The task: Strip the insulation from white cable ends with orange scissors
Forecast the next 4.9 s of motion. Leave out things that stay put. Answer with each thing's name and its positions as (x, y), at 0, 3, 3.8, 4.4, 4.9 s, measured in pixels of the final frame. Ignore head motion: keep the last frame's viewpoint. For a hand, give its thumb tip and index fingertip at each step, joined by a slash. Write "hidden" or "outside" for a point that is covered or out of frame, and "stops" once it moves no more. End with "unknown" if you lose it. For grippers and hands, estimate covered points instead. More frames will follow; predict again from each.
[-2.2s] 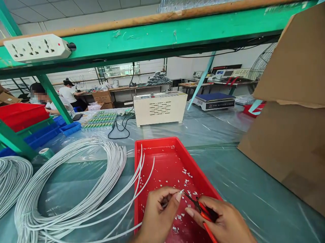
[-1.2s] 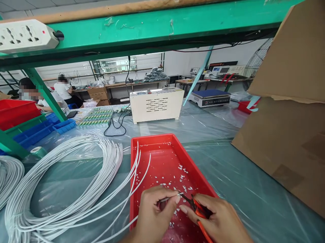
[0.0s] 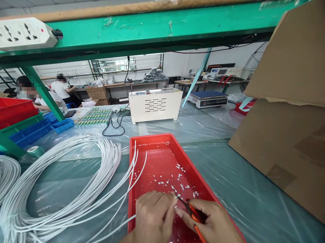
orange-handled scissors: (193, 213) hidden hidden hidden (207, 219)
single white cable: (130, 219) (135, 176) (136, 177) (135, 179) (140, 189)
left hand: (173, 201)/(178, 203) (168, 186)/(171, 195) (172, 186)/(176, 196) (170, 187)/(176, 198) (178, 196)/(182, 200)

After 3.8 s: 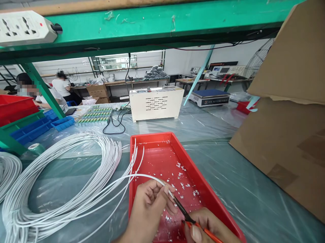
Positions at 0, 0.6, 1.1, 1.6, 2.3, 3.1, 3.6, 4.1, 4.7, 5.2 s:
orange-handled scissors: hidden hidden (207, 217) (206, 220) (205, 219) (199, 220) (200, 217) (203, 215) (202, 222) (205, 206)
single white cable: (136, 175) (136, 176) (140, 187) (143, 196) (143, 196) (143, 192) (144, 188) (143, 184) (145, 191) (147, 193)
left hand: (173, 184)/(176, 194) (171, 185)/(177, 196) (179, 194)/(182, 198) (181, 202)/(188, 205) (183, 203)/(190, 212) (187, 201)/(190, 216) (179, 194)/(182, 206) (180, 194)/(183, 196) (182, 206)/(185, 211) (187, 208)/(194, 216)

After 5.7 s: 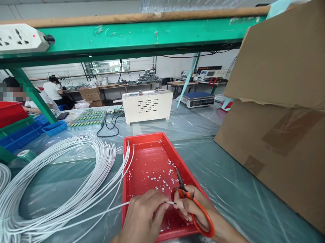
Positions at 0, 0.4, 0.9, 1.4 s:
orange-handled scissors: (187, 196) (188, 196) (190, 197) (192, 202)
single white cable: (124, 204) (126, 214) (126, 218) (127, 214)
left hand: (165, 205)/(173, 206) (171, 201)/(176, 211) (170, 204)/(171, 207) (171, 201)/(176, 222)

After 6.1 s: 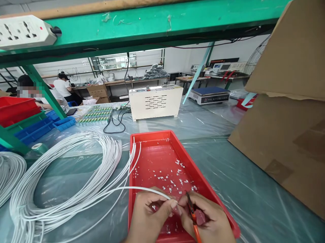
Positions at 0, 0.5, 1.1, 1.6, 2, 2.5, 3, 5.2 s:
orange-handled scissors: (193, 215) (190, 216) (182, 224) (187, 194) (192, 211) (196, 217) (192, 202) hidden
single white cable: (137, 188) (137, 190) (137, 178) (135, 174) (137, 177) (140, 186) (137, 179) (131, 168)
left hand: (176, 199)/(181, 209) (175, 201)/(179, 213) (172, 190)/(169, 206) (163, 184)/(168, 199) (169, 188)/(174, 201) (167, 189)/(168, 183) (162, 183)/(167, 192) (159, 181)/(165, 177)
right hand: (179, 207)/(181, 214) (182, 211)/(180, 217) (184, 221)/(173, 218) (188, 194)/(186, 197) (176, 204)/(176, 206) (193, 208)/(180, 206) (175, 203)/(178, 210) unknown

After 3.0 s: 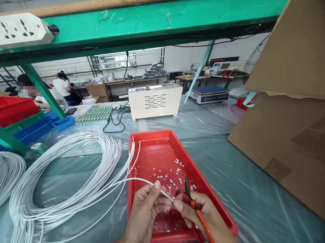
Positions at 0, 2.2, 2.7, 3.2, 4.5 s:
orange-handled scissors: (191, 201) hidden (196, 215) (191, 216) (196, 213)
single white cable: (136, 179) (130, 168) (133, 175) (137, 185) (138, 183)
left hand: (161, 182)/(165, 191) (158, 180)/(163, 177) (164, 185)/(167, 191) (169, 192)/(173, 194) (168, 191)/(173, 188)

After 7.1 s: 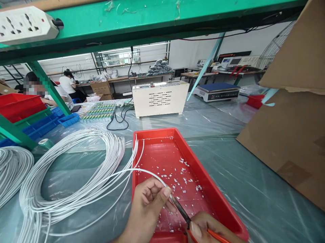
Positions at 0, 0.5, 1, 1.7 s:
single white cable: (136, 169) (136, 170) (137, 171) (141, 191)
left hand: (173, 184)/(168, 197) (172, 184)/(168, 199) (175, 188)/(173, 198) (182, 201)/(186, 209)

